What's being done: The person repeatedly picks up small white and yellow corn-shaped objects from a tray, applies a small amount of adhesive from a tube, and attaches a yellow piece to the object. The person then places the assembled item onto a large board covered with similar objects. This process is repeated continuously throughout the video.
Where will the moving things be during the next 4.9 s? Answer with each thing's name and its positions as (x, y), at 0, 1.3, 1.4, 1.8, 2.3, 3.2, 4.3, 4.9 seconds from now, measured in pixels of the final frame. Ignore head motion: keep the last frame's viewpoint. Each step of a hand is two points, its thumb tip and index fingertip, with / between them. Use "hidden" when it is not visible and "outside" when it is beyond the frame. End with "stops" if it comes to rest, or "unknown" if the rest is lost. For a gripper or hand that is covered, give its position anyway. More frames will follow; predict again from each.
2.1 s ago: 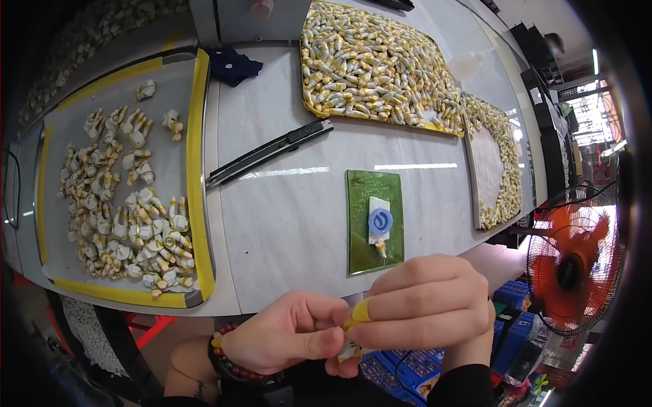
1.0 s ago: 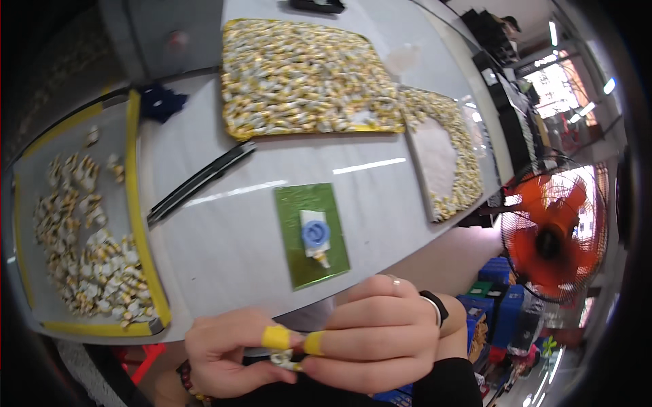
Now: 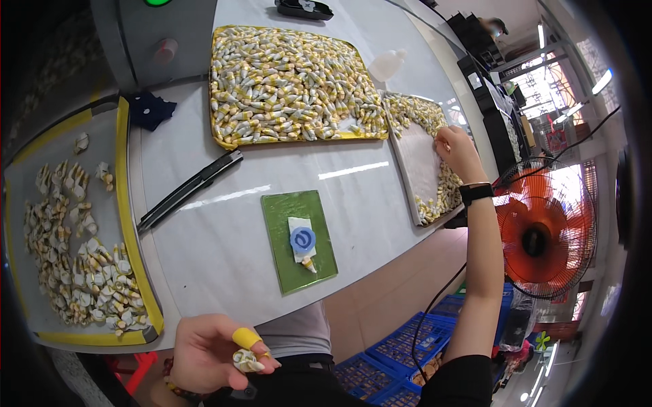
white and yellow figurine body: (244, 360) (237, 358) (237, 357) (248, 368) (252, 368) (283, 366) (271, 354) (284, 368)
small white and yellow figurine leg: hidden hidden hidden (324, 246) (307, 243) (289, 358) (287, 362) (288, 370)
small white and yellow figurine leg: hidden (427, 162) (427, 171) (401, 182) stops
left hand: (238, 386)/(251, 342) (235, 384)/(245, 343) (234, 383)/(245, 341) (247, 395)/(245, 351) (264, 394)/(247, 351) (286, 367)/(276, 353) (293, 368)/(273, 336) (286, 378)/(281, 354)
right hand: (441, 144)/(442, 140) (435, 156)/(434, 154) (434, 156)/(433, 155) (350, 250)/(336, 239) (334, 254)/(320, 242) (293, 356)/(304, 353) (297, 367)/(300, 357) (297, 367)/(292, 358)

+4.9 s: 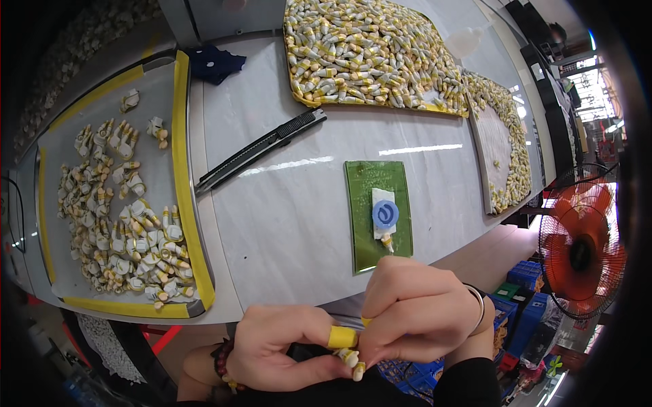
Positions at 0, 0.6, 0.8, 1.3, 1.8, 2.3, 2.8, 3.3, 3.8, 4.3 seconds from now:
white and yellow figurine body: (347, 357) (353, 341) (348, 343) (350, 350) (354, 359) (359, 362) (359, 362) (357, 356) (361, 359) hidden
small white and yellow figurine leg: (352, 359) (364, 336) (355, 338) (359, 356) (362, 366) (369, 369) (369, 367) (367, 358) (375, 360) hidden
left hand: (346, 367)/(346, 341) (348, 359)/(347, 327) (339, 364)/(343, 328) (345, 363)/(349, 329) (351, 370)/(347, 347) (355, 372)/(355, 350) (355, 375)/(358, 353) (353, 374)/(355, 346) (359, 372)/(356, 352) (68, 191)/(53, 141)
right hand: (364, 357)/(363, 348) (365, 346)/(365, 335) (366, 347)/(363, 334) (368, 349)/(370, 340) (364, 353)/(378, 351) (361, 365)/(381, 352) (364, 372)/(382, 355) (367, 371)/(379, 353) (365, 368)/(378, 354) (410, 335)/(422, 298)

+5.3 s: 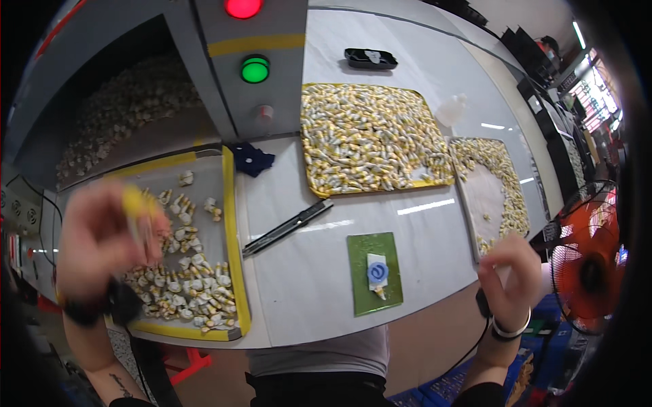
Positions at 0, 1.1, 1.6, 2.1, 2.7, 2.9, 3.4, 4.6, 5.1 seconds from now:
white and yellow figurine body: (143, 229) (306, 379) (312, 368) (305, 370) (315, 361) (317, 362) (324, 351) (337, 363) (340, 365)
small white and yellow figurine leg: hidden hidden (398, 153) (403, 145) (382, 266) (376, 270) (380, 282) (341, 350) (347, 353)
left hand: (145, 255)/(146, 213) (286, 390)/(317, 370) (299, 378)/(324, 361) (287, 383)/(318, 360) (292, 370)/(332, 352) (296, 368)/(332, 355) (306, 347)/(341, 349) (327, 345)/(354, 361) (327, 339)/(365, 368)
right hand: (477, 263)/(482, 257) (403, 150)/(409, 146) (404, 166)/(407, 153) (418, 156)/(414, 151) (400, 274)/(394, 267) (395, 275)/(386, 269) (402, 286)/(390, 279) (352, 343)/(348, 350) (360, 345)/(349, 340)

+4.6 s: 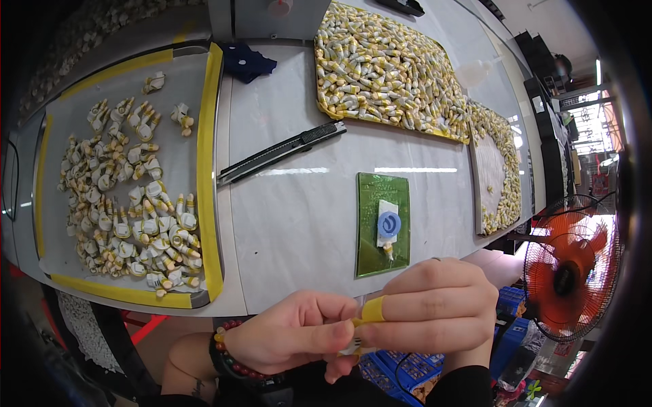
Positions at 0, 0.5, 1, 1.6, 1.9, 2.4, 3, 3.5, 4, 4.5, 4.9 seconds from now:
small white and yellow figurine leg: (358, 328) (366, 333) (370, 340) (367, 339) (365, 339) (366, 339) (371, 336) (367, 337) (365, 340) (363, 353) (356, 364)
left hand: (338, 321)/(364, 339) (335, 312)/(373, 346) (338, 328)/(366, 347) (351, 342)/(368, 357) (349, 341)/(366, 356) (355, 340)/(372, 352) (359, 337)/(375, 352) (353, 338)/(370, 355) (353, 337)/(364, 361) (352, 371)/(353, 326) (341, 374)/(342, 335)
right hand: (371, 319)/(368, 328) (379, 321)/(375, 316) (377, 330)/(385, 333) (368, 333)/(378, 334) (368, 330)/(376, 329) (365, 329)/(375, 332) (370, 328)/(381, 332) (369, 328)/(381, 330) (363, 332)/(378, 330) (383, 355)/(375, 348) (392, 359)/(388, 356)

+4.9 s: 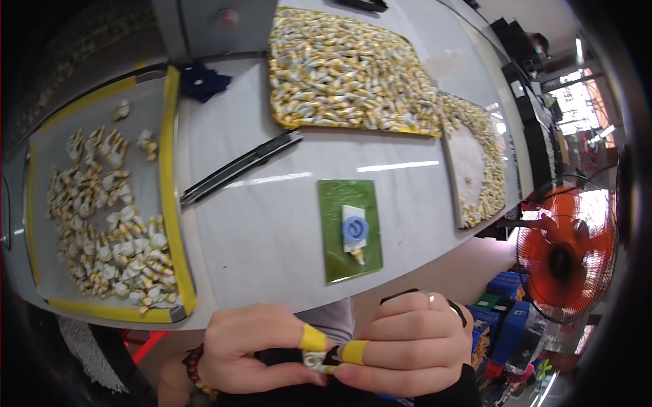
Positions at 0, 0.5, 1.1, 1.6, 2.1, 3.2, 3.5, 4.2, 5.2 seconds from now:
white and yellow figurine body: (314, 359) (288, 364) (293, 372) (292, 373) (314, 366) (314, 358) (311, 361) (318, 366) (323, 360)
small white and yellow figurine leg: (469, 180) (470, 181) (400, 236) (359, 233) (341, 357) (329, 356) (320, 372) (326, 376) (336, 369)
small white and yellow figurine leg: (330, 369) (298, 379) (303, 390) (306, 390) (333, 377) (328, 372) (325, 380) (333, 384) (335, 380)
left hand: (320, 379)/(316, 341) (287, 388)/(302, 347) (279, 397)/(308, 357) (289, 397)/(304, 356) (319, 378)/(318, 348) (326, 363)/(308, 338) (315, 375)/(318, 345) (320, 377)/(320, 355) (324, 374)/(322, 349)
right hand: (365, 365)/(356, 363) (476, 186)/(479, 176) (414, 236)/(413, 227) (382, 240)/(378, 232) (346, 354)/(360, 351) (329, 366)/(340, 358) (338, 361)/(331, 353) (329, 374)/(326, 364) (330, 368)/(336, 360)

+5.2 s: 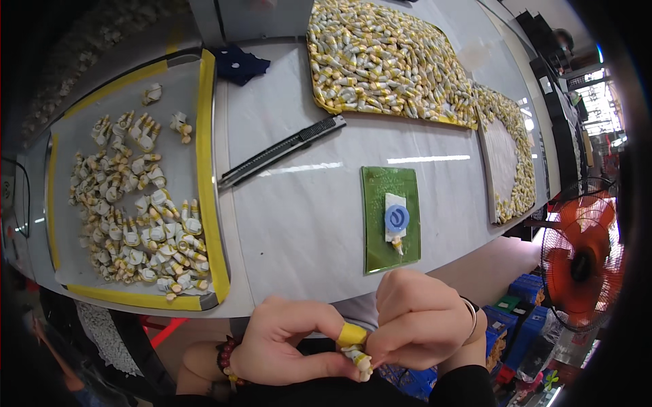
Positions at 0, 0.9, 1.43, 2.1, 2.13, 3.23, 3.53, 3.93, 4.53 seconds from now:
white and yellow figurine body: hidden hidden hidden (291, 319) (295, 318) (314, 321) (323, 323) (348, 343) (355, 348)
small white and yellow figurine leg: hidden hidden hidden (437, 109) (437, 110) (398, 224) (405, 230) (362, 333) (355, 333)
left hand: (354, 369)/(355, 343) (103, 65)/(95, 56) (83, 217)/(90, 217) (305, 331)/(325, 311) (307, 329)/(328, 306) (306, 339)/(326, 312) (314, 339)/(340, 304) (326, 339)/(361, 337) (340, 339)/(366, 340)
right hand: (361, 363)/(368, 355) (437, 332)/(449, 316) (485, 211)/(489, 197) (444, 112)/(449, 107) (447, 112)/(452, 108) (425, 235)/(412, 222) (431, 245)/(421, 231) (395, 331)/(384, 318) (376, 335)/(371, 322)

